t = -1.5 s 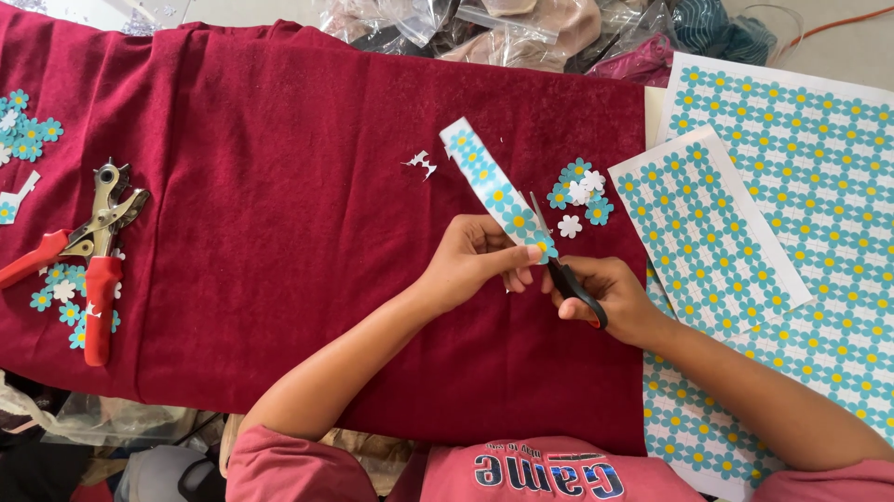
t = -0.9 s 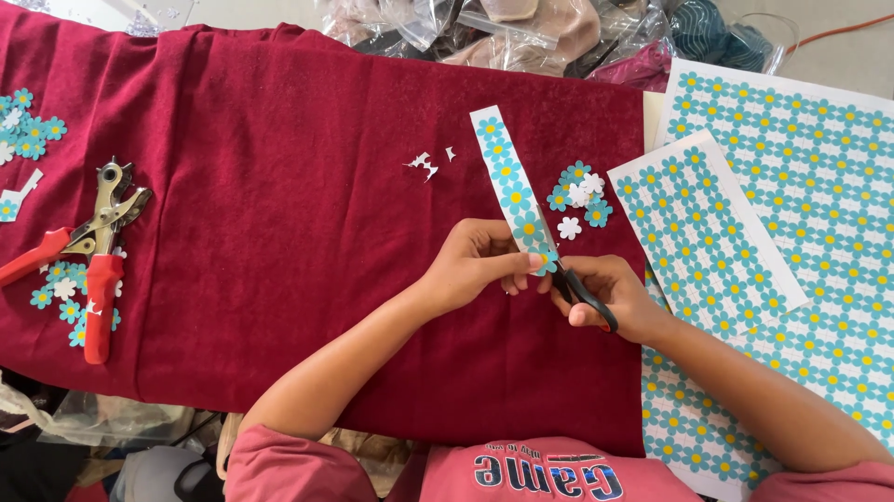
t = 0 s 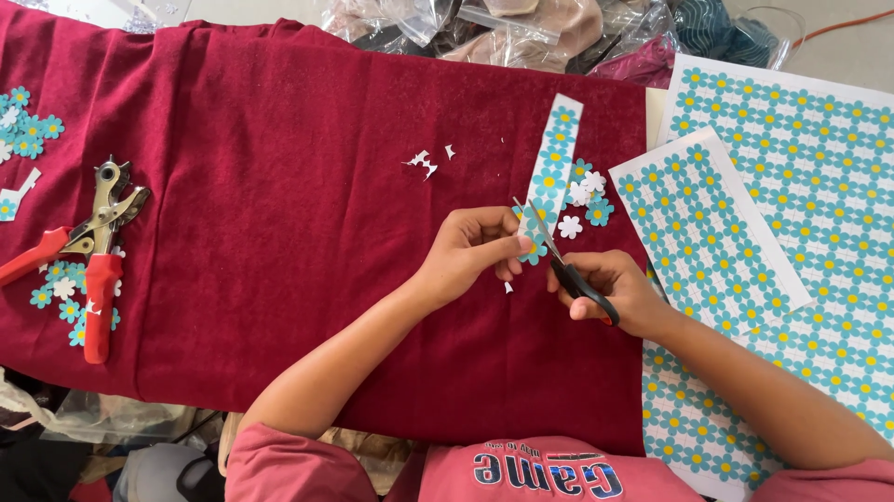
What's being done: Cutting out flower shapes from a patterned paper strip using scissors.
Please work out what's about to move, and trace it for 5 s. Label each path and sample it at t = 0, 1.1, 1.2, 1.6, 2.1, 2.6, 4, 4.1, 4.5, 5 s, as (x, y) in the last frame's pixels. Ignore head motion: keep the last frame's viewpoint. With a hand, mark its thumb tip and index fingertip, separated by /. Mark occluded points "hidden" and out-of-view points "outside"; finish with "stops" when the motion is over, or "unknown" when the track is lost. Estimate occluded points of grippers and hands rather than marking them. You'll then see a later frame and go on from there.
flower-patterned paper strip: (550, 174) (560, 173) (567, 176) (578, 196) (581, 192) (612, 216) (604, 257) (601, 257) (605, 205) (561, 179)
left hand: (530, 243)/(524, 250) (531, 244)/(526, 250) (530, 239)/(529, 243) (529, 240)/(530, 241) (541, 255)/(535, 250) (529, 236)/(525, 240) (532, 240)/(521, 246) (533, 239)/(522, 245) (541, 249)/(537, 259) (548, 258)/(548, 280)

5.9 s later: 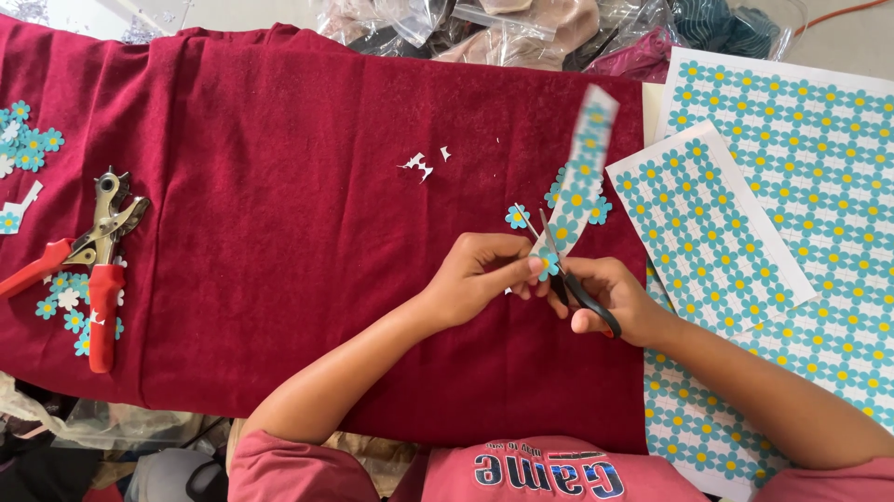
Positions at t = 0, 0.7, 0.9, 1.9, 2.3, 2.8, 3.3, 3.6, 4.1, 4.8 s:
flower-patterned paper strip: (580, 181) (592, 189) (609, 196) (610, 251) (630, 244) (642, 251) (641, 255) (643, 249) (645, 247) (615, 198)
left hand: (545, 263)/(541, 285) (534, 252)/(531, 270) (533, 247)/(534, 259) (532, 242)/(535, 250) (534, 243)/(533, 253) (525, 249)/(524, 260) (518, 258)/(517, 263) (516, 251)/(514, 260) (522, 249)/(517, 259) (543, 257)/(542, 264)
right hand: (565, 326)/(541, 297) (564, 322)/(553, 302) (565, 319)/(557, 302) (549, 319)/(535, 278) (562, 319)/(539, 269) (565, 321)/(540, 289) (565, 327)/(550, 306) (564, 324)/(554, 306) stops

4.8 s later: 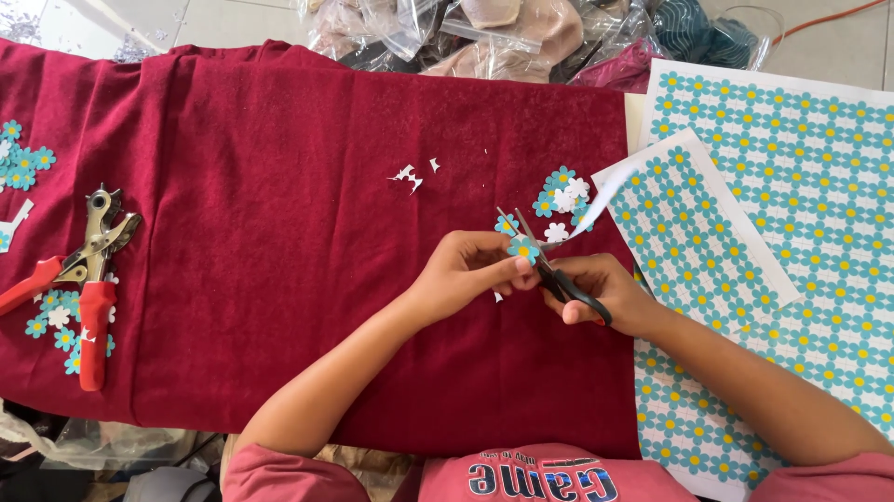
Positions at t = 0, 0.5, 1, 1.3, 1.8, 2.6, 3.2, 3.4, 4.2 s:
flower-patterned paper strip: (598, 205) (544, 187) (544, 193) (543, 192) (549, 188) (545, 192) (563, 203) (561, 203) (574, 203)
left hand: (530, 264)/(530, 271) (527, 258)/(526, 267) (516, 257)/(512, 274) (514, 253)/(512, 275) (518, 251)/(518, 273) (521, 254)/(514, 275) (510, 244)/(512, 256) (504, 237)/(510, 246) (519, 257)/(518, 262)
right hand: (548, 324)/(546, 313) (549, 316)/(533, 301) (567, 318)/(519, 299) (567, 321)/(519, 300) (542, 318)/(523, 304) (546, 330)/(534, 312) (544, 325)/(539, 306) (543, 326)/(537, 306) (554, 328)/(539, 302)

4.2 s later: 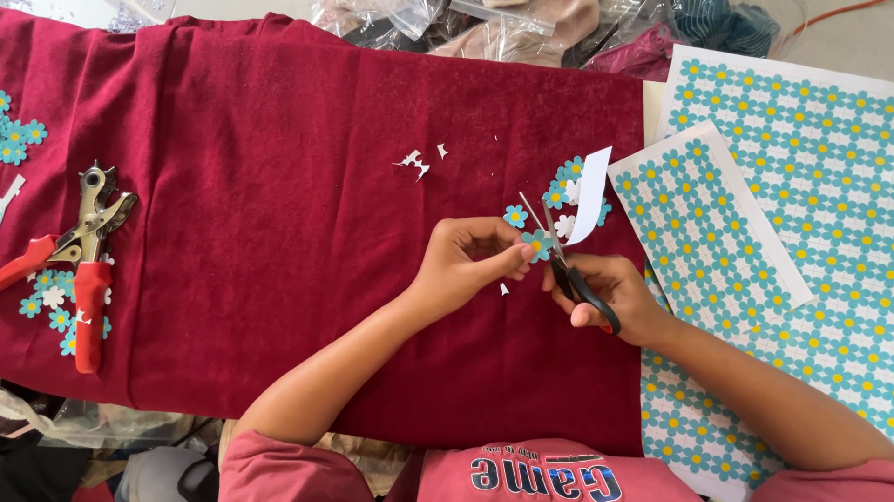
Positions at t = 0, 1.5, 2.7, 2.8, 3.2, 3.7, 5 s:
black-handled scissors: (564, 271) (563, 280) (556, 283) (554, 283) (547, 284) (546, 282) (502, 382)
flower-patterned paper strip: (591, 198) (578, 205) (585, 206) (585, 206) (586, 202) (582, 204) (599, 267)
left hand: (531, 252)/(530, 258) (530, 253)/(529, 260) (534, 259)/(533, 283) (534, 258)/(533, 281) (534, 254)/(535, 278) (531, 253)/(529, 274) (550, 234)/(548, 209)
right hand: (564, 327)/(548, 299) (573, 331)/(544, 306) (571, 334)/(535, 315) (560, 334)/(538, 321) (535, 327)/(545, 326) (539, 326)/(538, 311) (514, 403)/(504, 362)

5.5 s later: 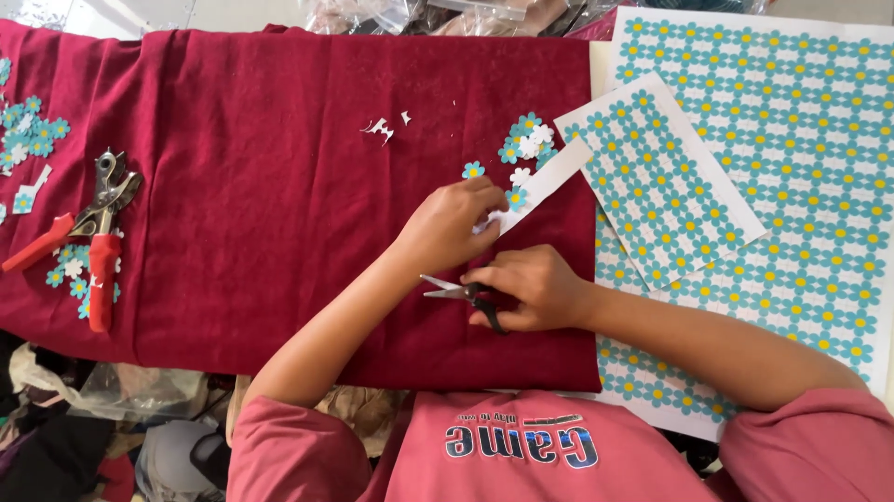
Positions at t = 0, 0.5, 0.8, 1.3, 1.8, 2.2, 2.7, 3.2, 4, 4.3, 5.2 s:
black-handled scissors: (468, 293) (466, 294) (465, 292) (465, 290) (456, 292) (449, 307) (455, 297) (509, 205) (499, 207) (500, 206) (505, 200)
flower-patterned paper strip: (539, 185) (539, 185) (539, 185) (539, 185) (539, 185) (534, 186) (521, 190) (438, 86) (409, 131) (416, 122) (413, 141)
blue paper flower cutout: (517, 198) (516, 185) (513, 177) stops
small white paper scrap: (464, 240) (464, 240) (464, 240) (460, 238) (421, 223) (391, 211) stops
left hand: (499, 226)/(500, 215) (510, 195)/(505, 163) (477, 188)/(475, 178) (455, 244)/(454, 236) (472, 209)/(472, 193) (518, 250)/(503, 213) (499, 214)/(499, 211) (446, 141)/(450, 134) (470, 174)/(458, 171) (470, 166)/(463, 169) (485, 177)/(478, 182)
right hand: (470, 319)/(467, 282) (466, 320)/(463, 283) (466, 316)/(462, 281) (464, 311)/(463, 278) (460, 308)/(465, 278) (474, 296)/(458, 280) (464, 308)/(460, 277) (491, 238)/(495, 211) (485, 242)/(490, 224) stops

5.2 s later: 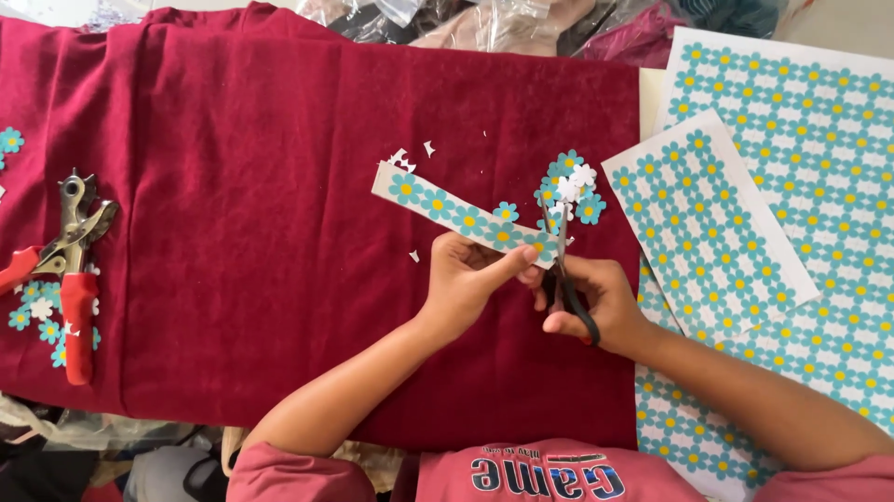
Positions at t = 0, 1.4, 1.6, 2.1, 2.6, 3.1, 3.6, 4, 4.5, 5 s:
black-handled scissors: (559, 272) (554, 283) (551, 288) (549, 288) (548, 287) (549, 288) (550, 291) (550, 291) (549, 290) (556, 292)
flower-patterned paper strip: (465, 218) (479, 178) (490, 170) (502, 164) (524, 171) (528, 169) (540, 168) (536, 172) (526, 170) (514, 172)
left hand: (541, 251)/(530, 254) (514, 230)/(494, 190) (510, 228)/(488, 181) (508, 228)/(490, 176) (511, 226)/(492, 217) (521, 232)/(504, 219) (527, 240)/(511, 227) (526, 242)/(508, 226) (522, 241)/(504, 211) (528, 249)/(514, 208)
right hand: (535, 325)/(532, 291) (537, 326)/(545, 308) (533, 330)/(541, 312) (530, 326)/(542, 315) (527, 326)/(544, 316) (524, 324)/(543, 312) (526, 328)/(540, 312) (527, 325)/(541, 312) (529, 330)/(536, 313) (540, 340)/(533, 318)

